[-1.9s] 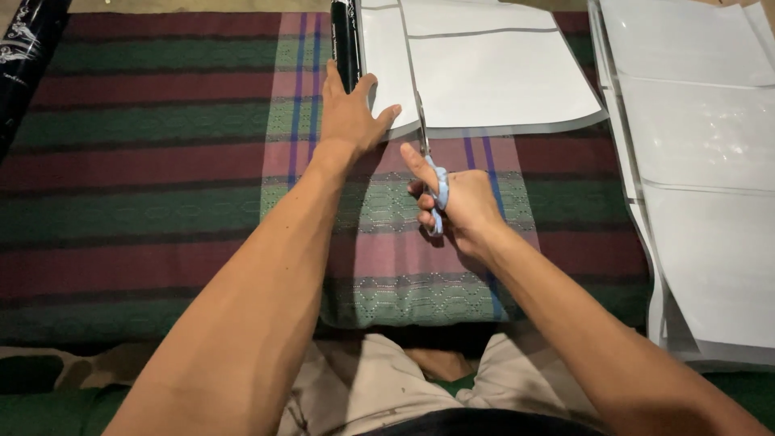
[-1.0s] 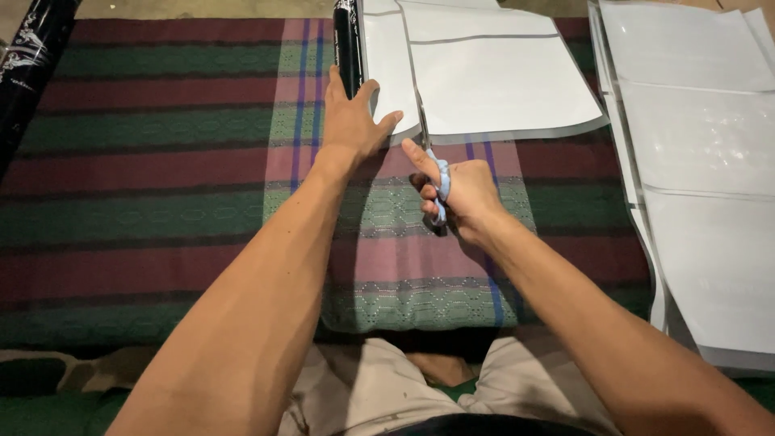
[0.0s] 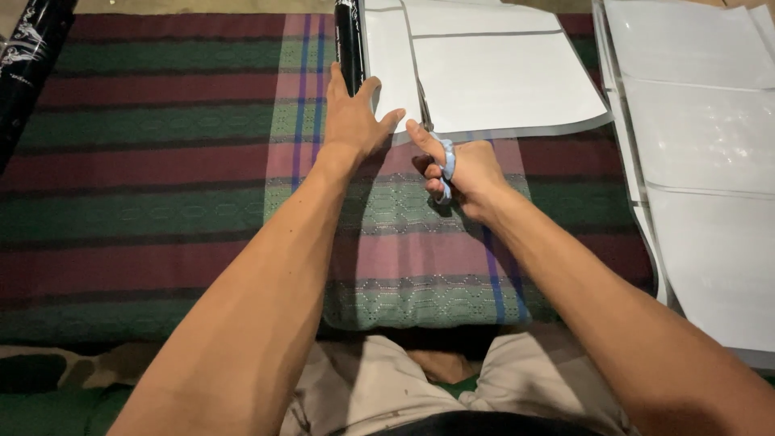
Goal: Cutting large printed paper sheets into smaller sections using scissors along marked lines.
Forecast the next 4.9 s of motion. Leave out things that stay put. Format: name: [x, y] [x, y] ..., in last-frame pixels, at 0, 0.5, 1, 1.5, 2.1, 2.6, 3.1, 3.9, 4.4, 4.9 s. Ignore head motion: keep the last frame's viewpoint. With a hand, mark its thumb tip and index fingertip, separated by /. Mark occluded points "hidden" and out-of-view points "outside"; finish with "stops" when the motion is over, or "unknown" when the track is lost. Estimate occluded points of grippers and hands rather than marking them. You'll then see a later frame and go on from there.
blue-handled scissors: [435, 143] [433, 130] [433, 124] [430, 120] [454, 146] [466, 56] [461, 110] [450, 178] [425, 152] [422, 153]
black patterned paper roll: [349, 51] [349, 51] [349, 49] [349, 50] [344, 50] [341, 53] [339, 71] [347, 67] stops
left hand: [402, 111]/[379, 84] [401, 114]/[378, 85] [401, 115]/[378, 85] [401, 116]/[378, 85] [373, 119]/[367, 80] [358, 136]/[363, 88] [362, 162]/[362, 120] [430, 152]/[364, 124] [411, 146]/[366, 122] [405, 148]/[364, 126]
right hand: [405, 123]/[413, 154] [405, 107]/[417, 143] [407, 101]/[419, 135] [402, 95]/[427, 129] [428, 119]/[433, 168] [441, 108]/[482, 86] [427, 155]/[483, 140] [430, 134]/[435, 198] [404, 118]/[407, 171] [396, 126]/[409, 174]

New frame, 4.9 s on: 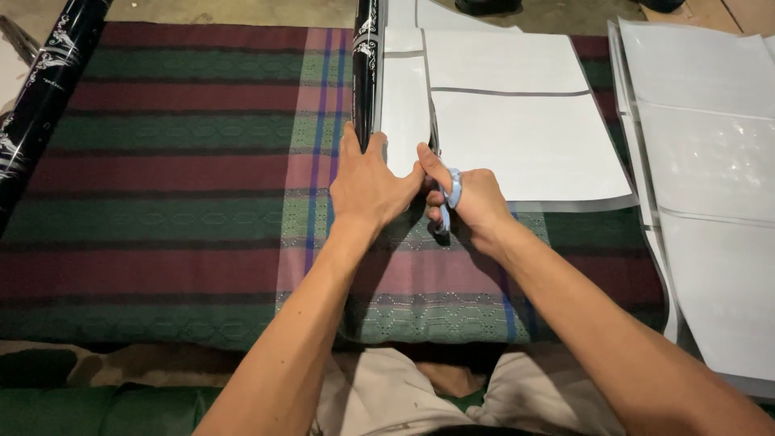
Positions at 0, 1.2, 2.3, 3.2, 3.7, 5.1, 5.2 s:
blue-handled scissors: [441, 172] [440, 154] [442, 132] [441, 117] stops
black patterned paper roll: [367, 85] [364, 88] [364, 88] [363, 87] [366, 69] [367, 59] [368, 59]
right hand: [417, 146]/[427, 191] [416, 132]/[427, 176] [416, 103]/[423, 155] [416, 84]/[422, 136] [420, 93]/[427, 138] stops

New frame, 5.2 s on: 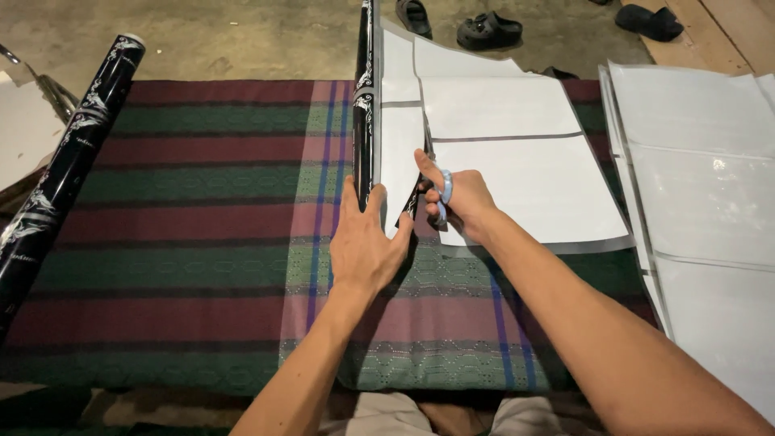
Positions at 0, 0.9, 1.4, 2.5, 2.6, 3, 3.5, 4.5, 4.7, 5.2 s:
blue-handled scissors: [437, 176] [436, 163] [432, 147] [431, 140] [431, 142] [454, 173] [485, 120] [496, 173] [466, 184] [445, 206]
black patterned paper roll: [366, 124] [364, 126] [362, 126] [359, 127] [358, 127] [361, 122] [366, 121] [354, 175] [354, 172] [358, 169]
white paper sheet with grey lines: [506, 140] [506, 140] [506, 140] [506, 140] [506, 140] [506, 140] [509, 140] [505, 167] stops
left hand: [407, 214]/[382, 192] [405, 215]/[381, 190] [403, 214]/[380, 192] [402, 216]/[380, 191] [401, 217]/[380, 192] [404, 215]/[380, 191] [384, 183]/[372, 179] [379, 258]/[356, 244] [417, 223]/[375, 196] [418, 203]/[374, 183]
right hand: [412, 150]/[420, 191] [409, 138]/[420, 176] [404, 123]/[422, 160] [404, 117]/[422, 151] [404, 117]/[420, 152] [453, 197]/[466, 206] [453, 161]/[500, 141] [458, 210]/[514, 204] [432, 189]/[454, 212] [426, 175]/[431, 225]

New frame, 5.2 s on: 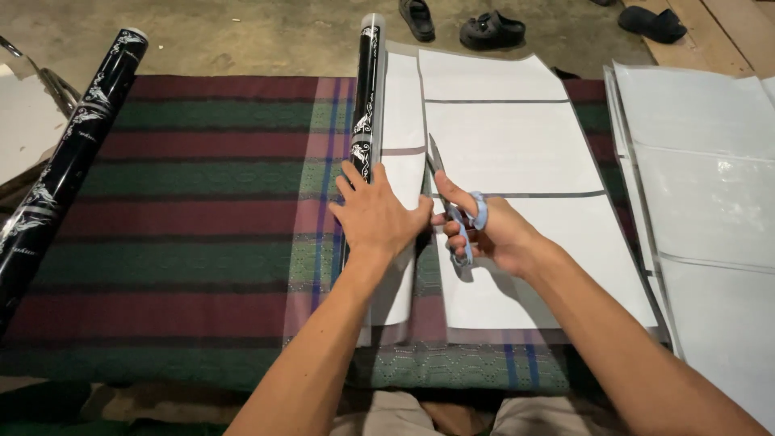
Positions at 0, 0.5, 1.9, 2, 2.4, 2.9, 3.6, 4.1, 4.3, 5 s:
blue-handled scissors: [452, 203] [434, 183] [432, 171] [433, 173] [434, 160] [434, 159] [434, 160] [433, 155] [432, 145] [431, 145]
left hand: [423, 200]/[379, 179] [415, 188]/[380, 189] [410, 193]/[378, 187] [410, 194]/[378, 187] stops
right hand: [433, 172]/[437, 222] [407, 160]/[419, 200] [405, 150]/[416, 190] [404, 153]/[417, 193] [408, 136]/[414, 179] [408, 136]/[414, 178] [410, 135]/[414, 178] [409, 131]/[415, 174] [406, 120]/[413, 162] [405, 119]/[412, 162]

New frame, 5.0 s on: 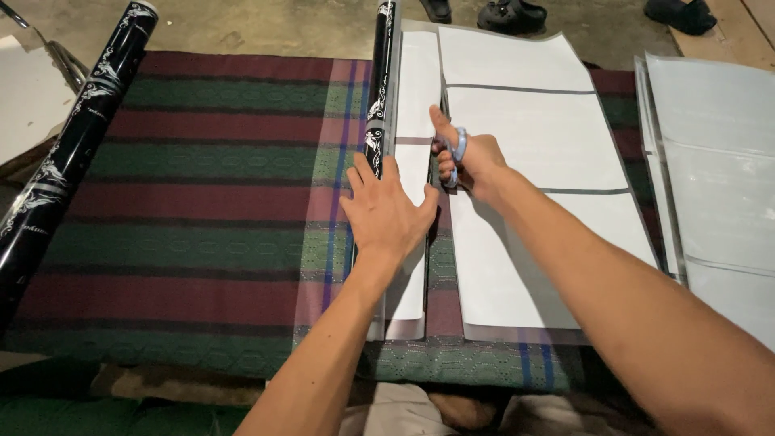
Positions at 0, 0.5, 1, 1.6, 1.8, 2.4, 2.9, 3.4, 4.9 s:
blue-handled scissors: [453, 134] [451, 123] [450, 125] [449, 116] [450, 117] [512, 110] [511, 140] [520, 169] [459, 156]
black patterned paper roll: [375, 149] [373, 147] [374, 147] [373, 149] [374, 149] [373, 151] [368, 171] [364, 204] [361, 209]
white paper sheet with grey lines: [541, 156] [541, 156] [541, 156] [541, 156] [541, 156] [534, 158] [541, 181] [544, 210] [539, 208]
left hand: [427, 190]/[394, 181] [426, 191]/[393, 179] [427, 192]/[391, 177] [425, 194]/[391, 176] [426, 194]/[390, 174] [427, 192]/[391, 177] [426, 208]/[385, 196] [421, 240]/[380, 223] [391, 236]/[389, 248]
right hand: [428, 106]/[431, 152] [424, 95]/[432, 139] [421, 102]/[432, 141] [422, 87]/[432, 130] [421, 92]/[433, 132] [490, 149]/[518, 155] [475, 177]/[530, 171] [481, 204]/[539, 209] [443, 121]/[441, 172]

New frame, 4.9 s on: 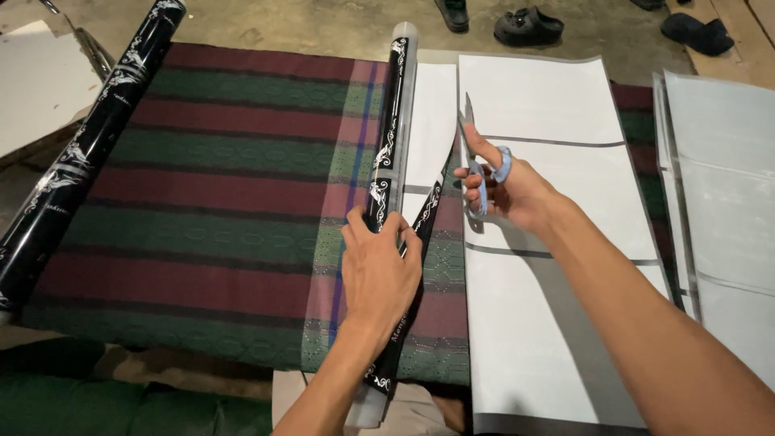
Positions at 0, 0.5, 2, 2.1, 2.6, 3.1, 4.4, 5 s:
blue-handled scissors: [477, 160] [474, 167] [475, 182] [474, 177] [464, 152] [464, 152] [465, 126] [465, 122]
left hand: [406, 234]/[403, 246] [418, 227]/[401, 233] [435, 200]/[433, 196] [436, 200]/[433, 195] [442, 201]/[434, 203] [440, 204]/[434, 209] [434, 208]/[435, 212] [435, 207]/[433, 215]
right hand: [464, 124]/[457, 175] [458, 131]/[452, 180] [461, 149]/[456, 197] [459, 145]/[454, 192] [444, 123]/[446, 167] [441, 126]/[447, 169] [445, 98]/[448, 146] [444, 92]/[448, 139]

